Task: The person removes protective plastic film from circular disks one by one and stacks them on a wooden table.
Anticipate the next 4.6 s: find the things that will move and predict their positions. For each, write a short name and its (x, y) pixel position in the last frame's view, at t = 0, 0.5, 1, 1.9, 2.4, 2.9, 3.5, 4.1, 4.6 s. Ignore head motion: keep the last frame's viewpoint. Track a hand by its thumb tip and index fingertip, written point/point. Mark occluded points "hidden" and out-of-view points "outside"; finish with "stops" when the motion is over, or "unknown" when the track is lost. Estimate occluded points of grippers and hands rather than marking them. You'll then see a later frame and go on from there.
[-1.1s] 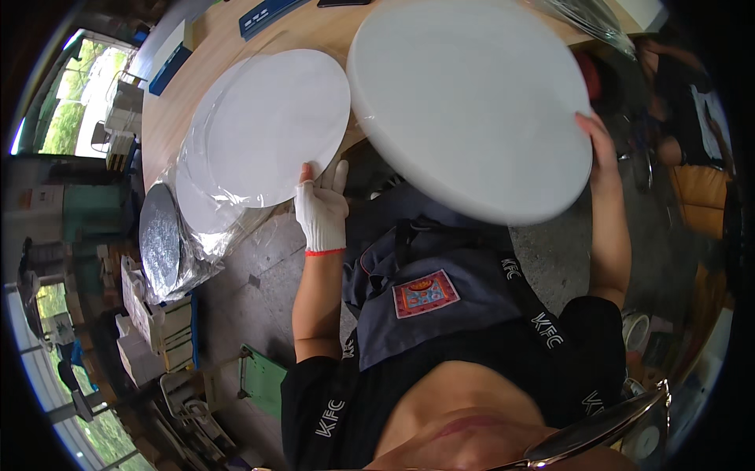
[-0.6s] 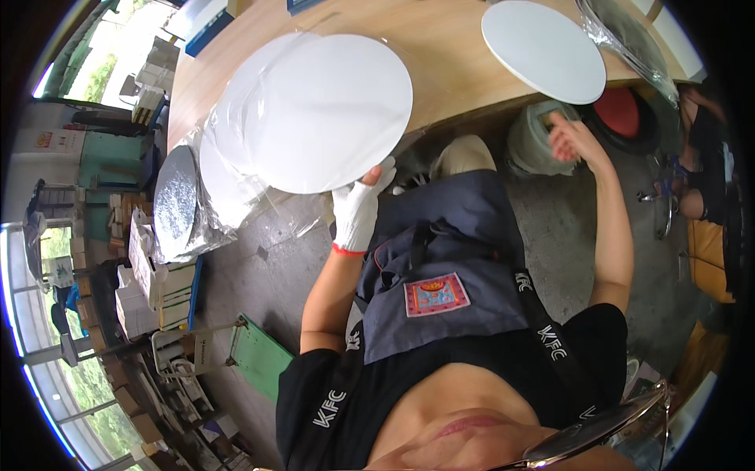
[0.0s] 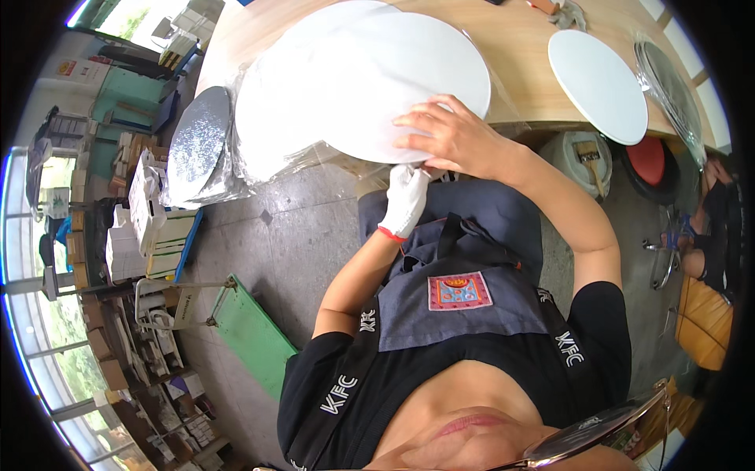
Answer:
white disk in plastic sleeve: (401, 86) (398, 71) (492, 62) (469, 69) stops
dark disk in plastic sleeve: (199, 141) (199, 141) (199, 141) (199, 141) (195, 149) (200, 143) (251, 121) (306, 119) (302, 115)
white disk in plastic sleeve: (324, 73) (324, 73) (324, 73) (324, 73) (324, 73) (324, 73) (324, 73) (324, 73) (367, 50)
left hand: (425, 167)/(433, 162) (435, 158)/(431, 135) (512, 137)/(506, 106) (217, 163)/(201, 154) (223, 182)/(212, 171) (194, 170)/(198, 163) (242, 69)/(240, 54) (300, 111)/(289, 84) (331, 92)/(319, 69)
right hand: (426, 160)/(400, 141) (415, 141)/(386, 119) (504, 124)/(479, 100) (406, 49)/(403, 34) (438, 102)/(435, 73) (430, 228)/(422, 223) (430, 242)/(424, 239) (411, 50)/(409, 41) (382, 37)/(390, 35)

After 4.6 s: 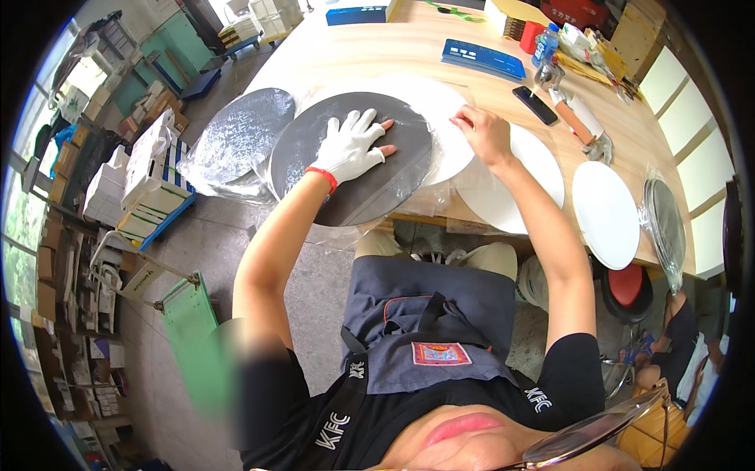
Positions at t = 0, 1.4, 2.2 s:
dark disk in plastic sleeve: (350, 158) (348, 152) (361, 143)
white disk in plastic sleeve: (429, 125) (434, 130) (385, 129)
left hand: (388, 150)/(385, 123) (396, 193)/(403, 170) (376, 142)/(388, 120)
right hand: (451, 121)/(458, 122) (472, 132)/(476, 118) (440, 149)/(444, 146)

